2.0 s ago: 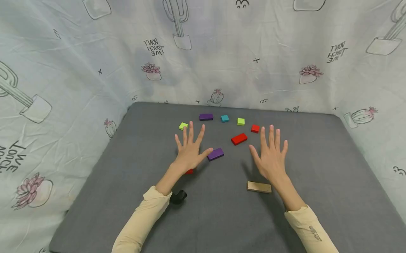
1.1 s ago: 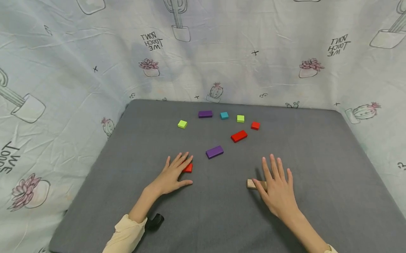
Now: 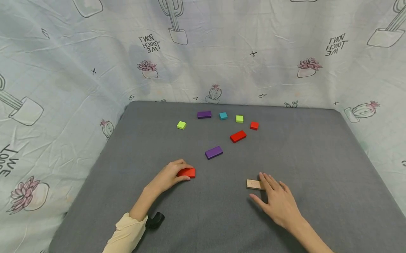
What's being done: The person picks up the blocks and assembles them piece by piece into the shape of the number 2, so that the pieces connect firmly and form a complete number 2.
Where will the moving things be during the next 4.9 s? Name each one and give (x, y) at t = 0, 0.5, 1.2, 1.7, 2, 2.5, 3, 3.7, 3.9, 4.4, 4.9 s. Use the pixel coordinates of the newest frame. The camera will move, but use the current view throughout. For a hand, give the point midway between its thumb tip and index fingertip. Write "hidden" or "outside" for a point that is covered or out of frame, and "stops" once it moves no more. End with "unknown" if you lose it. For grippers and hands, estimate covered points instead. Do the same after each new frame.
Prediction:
red rectangular block: (187, 172) (187, 172) (193, 174) (199, 174) (202, 174) (204, 174) (207, 176) (212, 177) (213, 179) (213, 179) (211, 182)
left hand: (190, 175) (189, 175) (197, 177) (203, 177) (206, 178) (208, 178) (212, 180) (216, 182) (216, 183) (216, 183) (214, 187)

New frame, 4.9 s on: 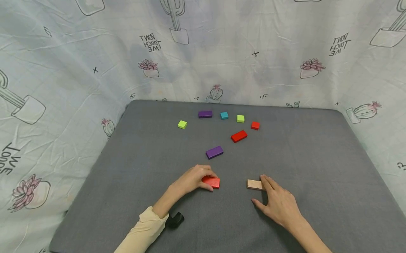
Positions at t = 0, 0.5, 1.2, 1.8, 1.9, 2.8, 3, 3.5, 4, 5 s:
plain wooden block: (258, 185) (258, 185) (257, 185) (249, 178) (249, 178) (239, 176) (238, 176) (233, 176) (229, 177) (223, 179)
right hand: (256, 191) (255, 190) (255, 188) (248, 181) (247, 181) (238, 180) (237, 180) (233, 180) (230, 180) (226, 183)

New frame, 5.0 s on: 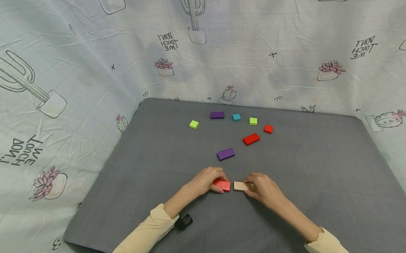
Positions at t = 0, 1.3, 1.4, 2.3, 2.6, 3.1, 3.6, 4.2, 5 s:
left hand: (225, 190) (225, 190) (225, 190) (225, 190) (224, 189) (224, 190) (224, 186) (220, 171) (226, 156)
right hand: (243, 190) (239, 191) (239, 190) (230, 150) (227, 158) (228, 188) stops

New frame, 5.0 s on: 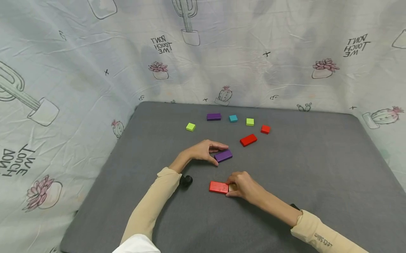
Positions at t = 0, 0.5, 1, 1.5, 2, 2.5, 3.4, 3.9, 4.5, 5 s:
purple rectangular block: (223, 156) (224, 157) (222, 156) (220, 162) (221, 170) (222, 172) (223, 172) (222, 173) (218, 172) (218, 174)
left hand: (222, 158) (223, 159) (221, 159) (219, 165) (220, 173) (220, 176) (224, 174) (221, 174) (217, 175) (216, 176)

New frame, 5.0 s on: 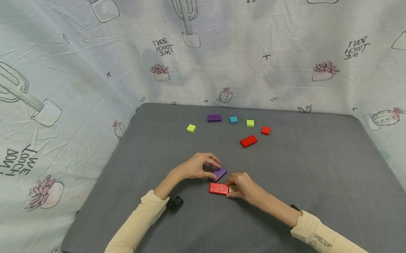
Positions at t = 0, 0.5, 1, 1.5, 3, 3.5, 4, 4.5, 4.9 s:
red rectangular block: (249, 141) (249, 141) (249, 141) (248, 142) (232, 152) (228, 156) (227, 159) stops
left hand: (217, 176) (216, 183) stops
right hand: (225, 194) (224, 194) (234, 168) (244, 144) (229, 155) (226, 159) (225, 162) stops

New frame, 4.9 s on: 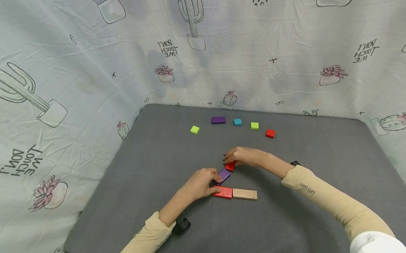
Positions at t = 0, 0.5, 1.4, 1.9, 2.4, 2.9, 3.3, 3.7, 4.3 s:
small red square block: (270, 134) (270, 134) (275, 123) (267, 111) (250, 109) (238, 115) (232, 128) (231, 134) (231, 147)
right hand: (228, 166) (261, 129) (276, 125) (266, 111) (248, 109) (236, 116) (230, 129) (229, 136) (229, 148)

